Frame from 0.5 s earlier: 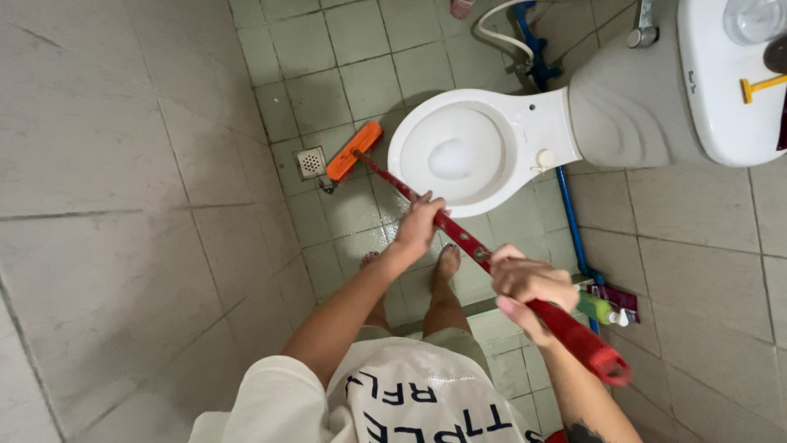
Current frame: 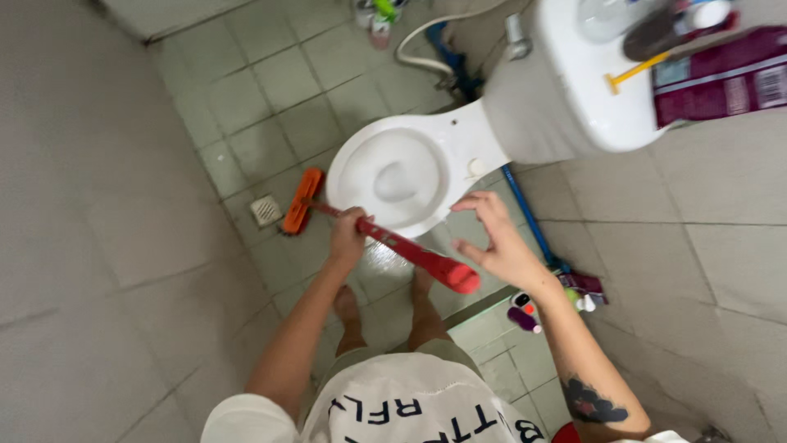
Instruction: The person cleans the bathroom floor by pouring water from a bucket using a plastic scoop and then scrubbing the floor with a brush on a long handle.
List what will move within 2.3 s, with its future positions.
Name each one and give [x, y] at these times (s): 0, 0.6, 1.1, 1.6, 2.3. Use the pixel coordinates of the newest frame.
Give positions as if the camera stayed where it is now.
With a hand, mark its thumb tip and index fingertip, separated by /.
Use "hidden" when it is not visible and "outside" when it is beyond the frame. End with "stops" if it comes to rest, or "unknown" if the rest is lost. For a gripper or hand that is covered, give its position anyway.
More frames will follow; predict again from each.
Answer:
orange floor brush with long red handle: [359, 225] [362, 207] [363, 204] [360, 183] [339, 182]
purple detergent pouch: [723, 78] [723, 78] [718, 112] [713, 91] [349, 80]
left hand: [373, 217]/[364, 225] [370, 200]/[365, 207] [367, 198]/[370, 198] [369, 181]/[364, 180] [344, 184]/[341, 179]
right hand: [456, 248]/[454, 211] [650, 165]/[693, 172] [685, 132]/[695, 126] [692, 128]/[716, 118] [375, 78]/[384, 80]

